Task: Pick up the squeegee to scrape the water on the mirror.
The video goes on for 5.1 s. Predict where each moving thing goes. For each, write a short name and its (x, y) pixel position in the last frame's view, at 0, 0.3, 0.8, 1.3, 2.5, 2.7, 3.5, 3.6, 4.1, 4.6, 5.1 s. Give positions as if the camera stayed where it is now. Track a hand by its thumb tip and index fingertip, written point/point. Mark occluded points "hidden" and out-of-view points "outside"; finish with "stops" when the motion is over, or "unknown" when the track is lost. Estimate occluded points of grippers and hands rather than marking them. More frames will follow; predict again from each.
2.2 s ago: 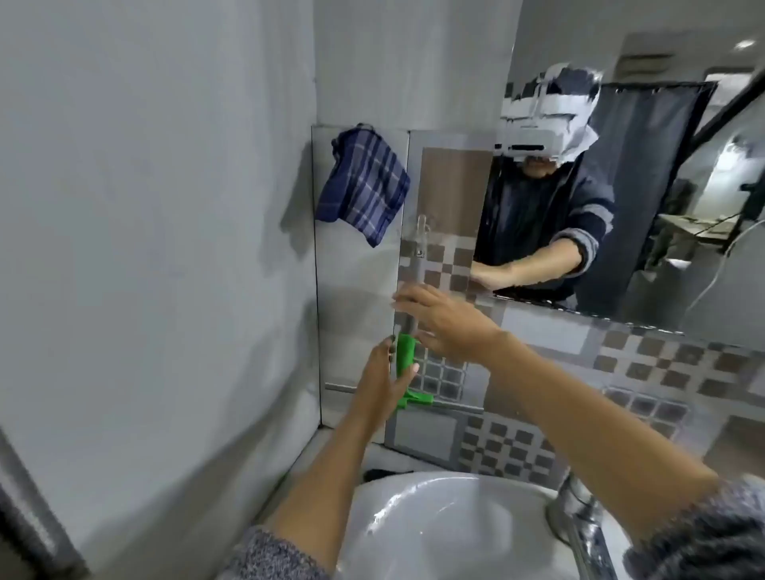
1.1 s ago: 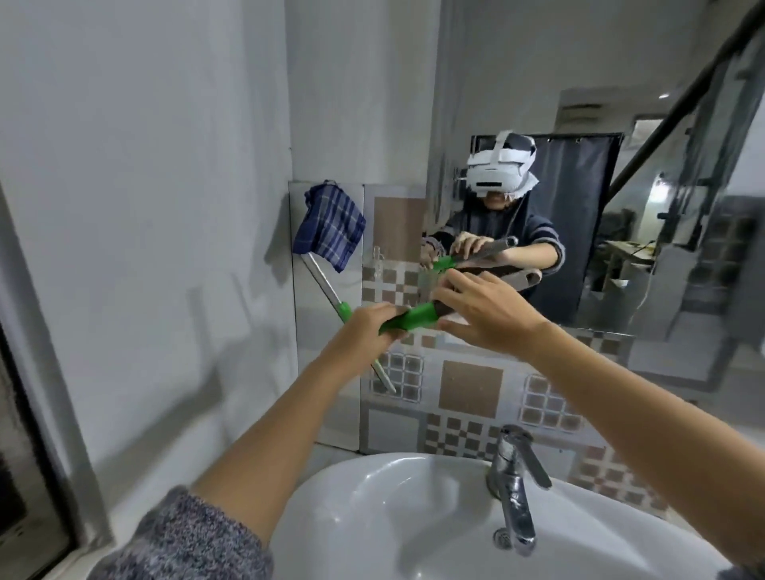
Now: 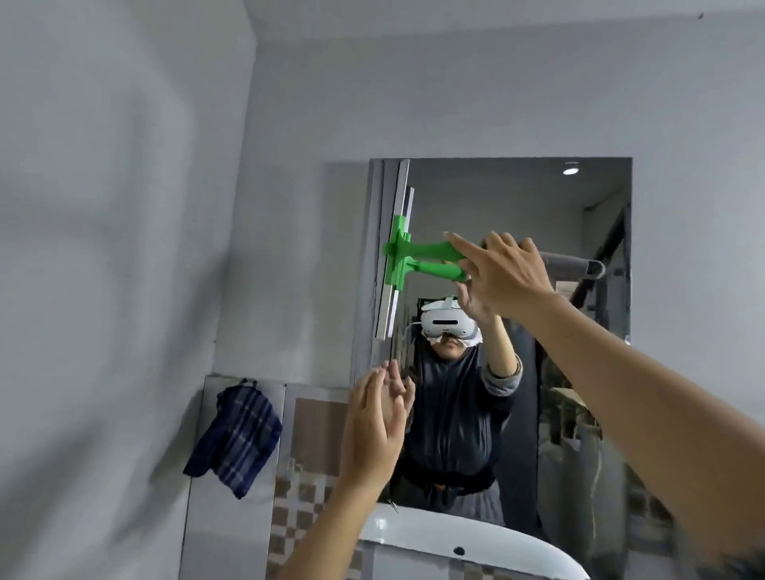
green and grey squeegee: (440, 251) (406, 237) (410, 235) (489, 228) (589, 307) (566, 325) (437, 327) (434, 330) (440, 346) (469, 338) (508, 344)
left hand: (398, 392)/(386, 365) (411, 421)/(382, 377) (410, 427)/(382, 382) (410, 428)/(381, 380) (406, 434)/(378, 386) (399, 439)/(378, 387) (381, 447)/(372, 393) (382, 447)/(371, 393) (395, 451)/(375, 396) (397, 448)/(373, 392) (395, 456)/(374, 395)
right hand: (464, 254)/(448, 222) (431, 238)/(413, 211) (433, 233)/(416, 213) (514, 229)/(495, 211) (596, 334)/(590, 312) (565, 349)/(569, 331) (418, 351)/(450, 333) (416, 355)/(443, 333) (444, 376)/(457, 344) (491, 364)/(484, 325) (528, 365)/(521, 331)

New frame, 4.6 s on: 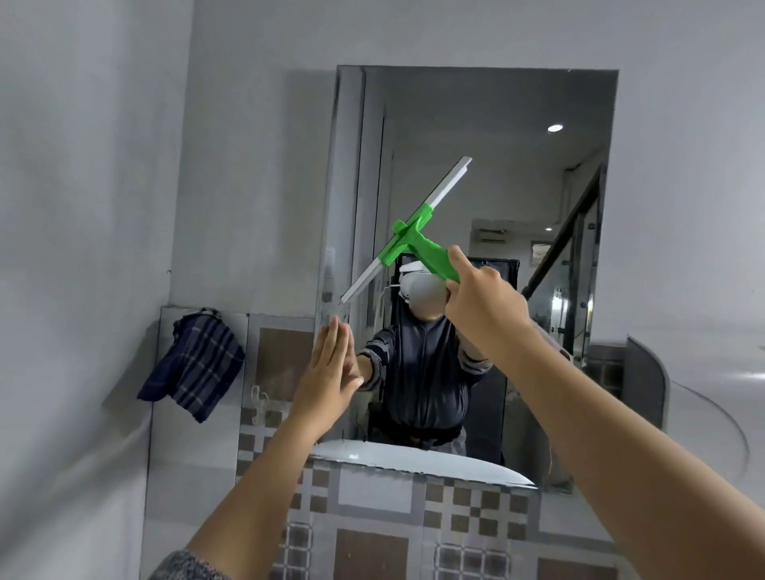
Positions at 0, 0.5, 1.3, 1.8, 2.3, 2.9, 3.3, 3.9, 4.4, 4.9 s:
green and grey squeegee: (438, 258) (477, 263) (536, 311) (571, 360) (546, 377) (498, 387) (438, 366) (376, 337) (390, 339) (406, 333)
left hand: (364, 374)/(339, 318) (361, 382)/(340, 322) (362, 380)/(340, 323) (363, 382)/(342, 325) (359, 378)/(340, 322) (354, 385)/(339, 327) (339, 404)/(336, 346) (335, 407)/(324, 355) (339, 420)/(322, 368) (342, 422)/(322, 369)
right hand: (459, 284)/(453, 244) (496, 282)/(491, 249) (557, 339)/(549, 306) (582, 392)/(586, 350) (537, 397)/(552, 368) (484, 394)/(483, 400) (418, 362)/(420, 370) (359, 361)/(377, 344) (386, 378)/(402, 341) (429, 370)/(428, 326)

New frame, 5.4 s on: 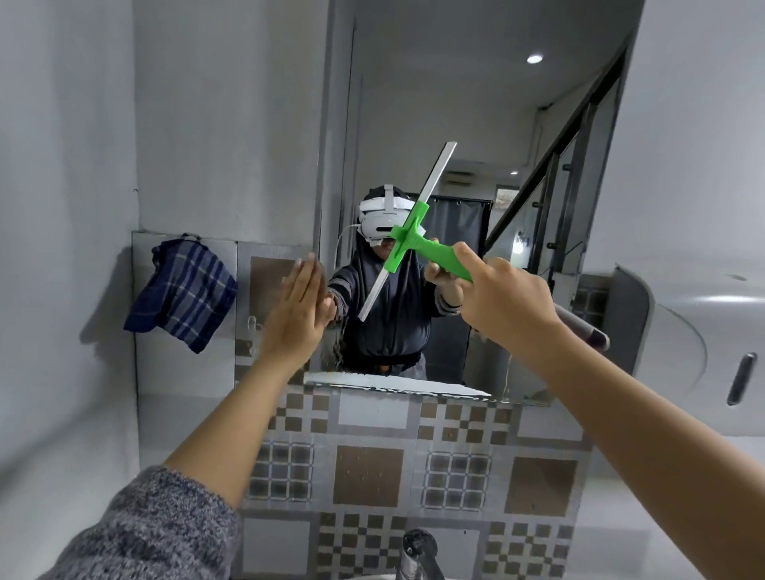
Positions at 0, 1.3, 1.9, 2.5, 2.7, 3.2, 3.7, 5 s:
green and grey squeegee: (443, 255) (524, 359) (458, 385) (391, 391) (380, 390) (377, 397) (402, 396) (521, 461)
left hand: (329, 300)/(316, 264) (344, 232)/(332, 187) (339, 254)/(328, 205) (333, 257)/(325, 207) (334, 258)/(326, 208) (334, 263)/(326, 218) (339, 276)/(325, 227) (339, 273)/(325, 230)
right hand: (467, 278)/(461, 236) (518, 376)/(537, 349) (439, 388)/(440, 394) (368, 406)/(387, 395) (357, 411)/(378, 393) (371, 428)/(393, 390) (414, 420)/(417, 378) (521, 485)/(533, 449)

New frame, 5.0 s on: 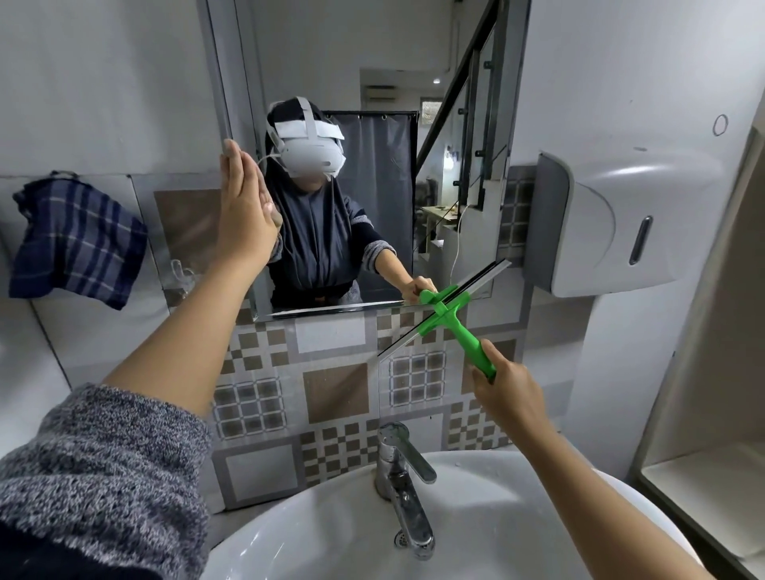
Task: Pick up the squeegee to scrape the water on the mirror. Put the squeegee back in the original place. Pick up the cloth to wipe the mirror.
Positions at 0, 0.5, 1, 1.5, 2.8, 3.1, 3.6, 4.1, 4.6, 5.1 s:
green and grey squeegee: (471, 347) (482, 372) (465, 374) (388, 319) (177, 427) (194, 423) (203, 408) (196, 405) stops
blue plaid cloth: (78, 238) (78, 238) (78, 238) (78, 238) (78, 238) (78, 238) (78, 238) (78, 238) (89, 243) (131, 203)
left hand: (264, 197)/(237, 147) (297, 235)/(272, 183) (445, 354)/(451, 314) (371, 335)/(376, 301) (192, 470)/(170, 420) (209, 458)/(188, 415) (214, 437)/(201, 405) outside (53, 204)/(34, 168) (83, 159)/(61, 123)
right hand: (473, 365)/(480, 334) (486, 391)/(492, 366) (474, 396)/(467, 352) (421, 324)/(416, 285) (176, 425)/(194, 353) (191, 424)/(199, 357) (198, 406)/(204, 350) (116, 217)/(113, 189) (95, 197)/(82, 180) (125, 130)/(105, 112)

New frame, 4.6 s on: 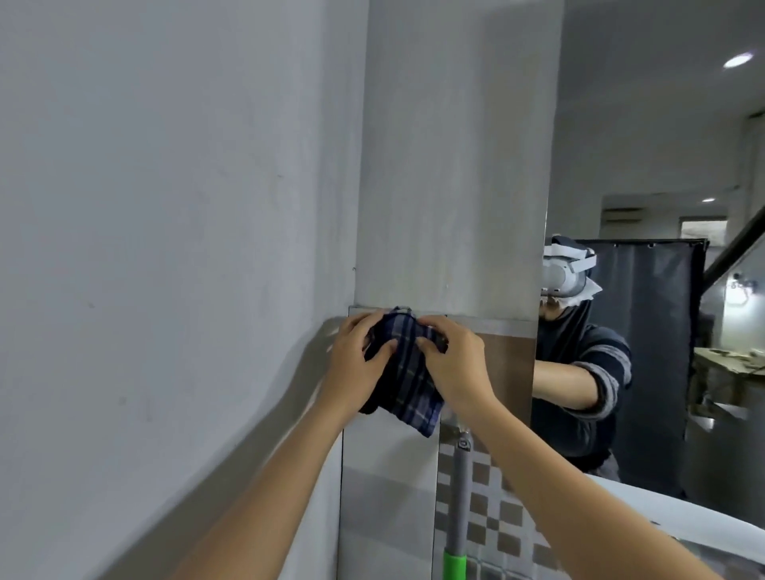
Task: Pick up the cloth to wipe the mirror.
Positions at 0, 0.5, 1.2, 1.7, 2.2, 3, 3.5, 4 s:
blue plaid cloth: (404, 370) (469, 355) outside (746, 146) (739, 151) (648, 35) outside outside
left hand: (395, 336)/(392, 307) (453, 317)/(440, 285) (746, 182)/(726, 134) (717, 128)/(696, 87) (703, 132)/(697, 90) (611, 205)/(602, 162) (613, 206)/(602, 160) (601, 232)/(596, 184)
right hand: (422, 333)/(416, 317) (490, 295)/(476, 278) outside outside outside/(764, 84) (596, 39)/outside outside outside

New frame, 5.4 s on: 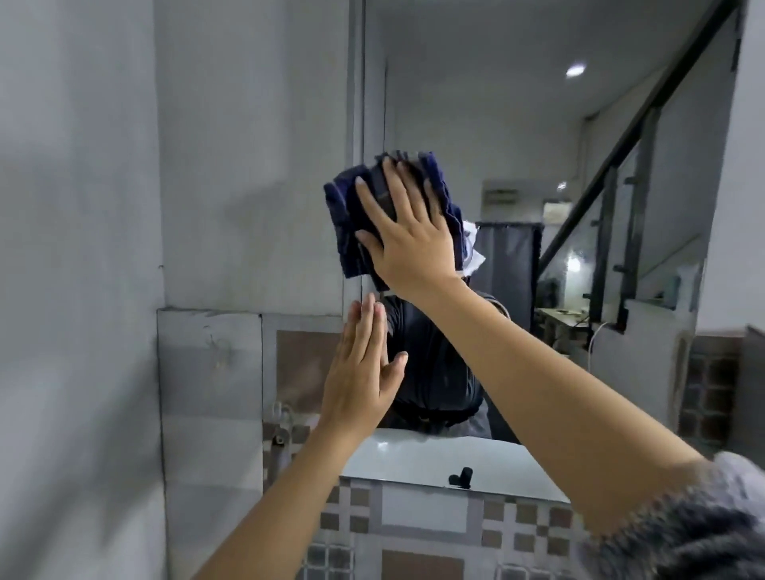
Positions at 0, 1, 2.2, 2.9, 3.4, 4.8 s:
blue plaid cloth: (393, 219) (498, 269) (400, 396) (599, 463) (450, 461) (352, 489)
left hand: (405, 355)/(378, 302) (361, 243)/(360, 200) (398, 255)/(373, 200) (403, 271)/(376, 223) (392, 318)/(381, 267) (342, 432)/(353, 421)
right hand: (366, 223)/(370, 174) (464, 250)/(509, 217) (376, 400)/(386, 357) (579, 444)/(624, 435) (424, 442)/(459, 420) (371, 487)/(386, 437)

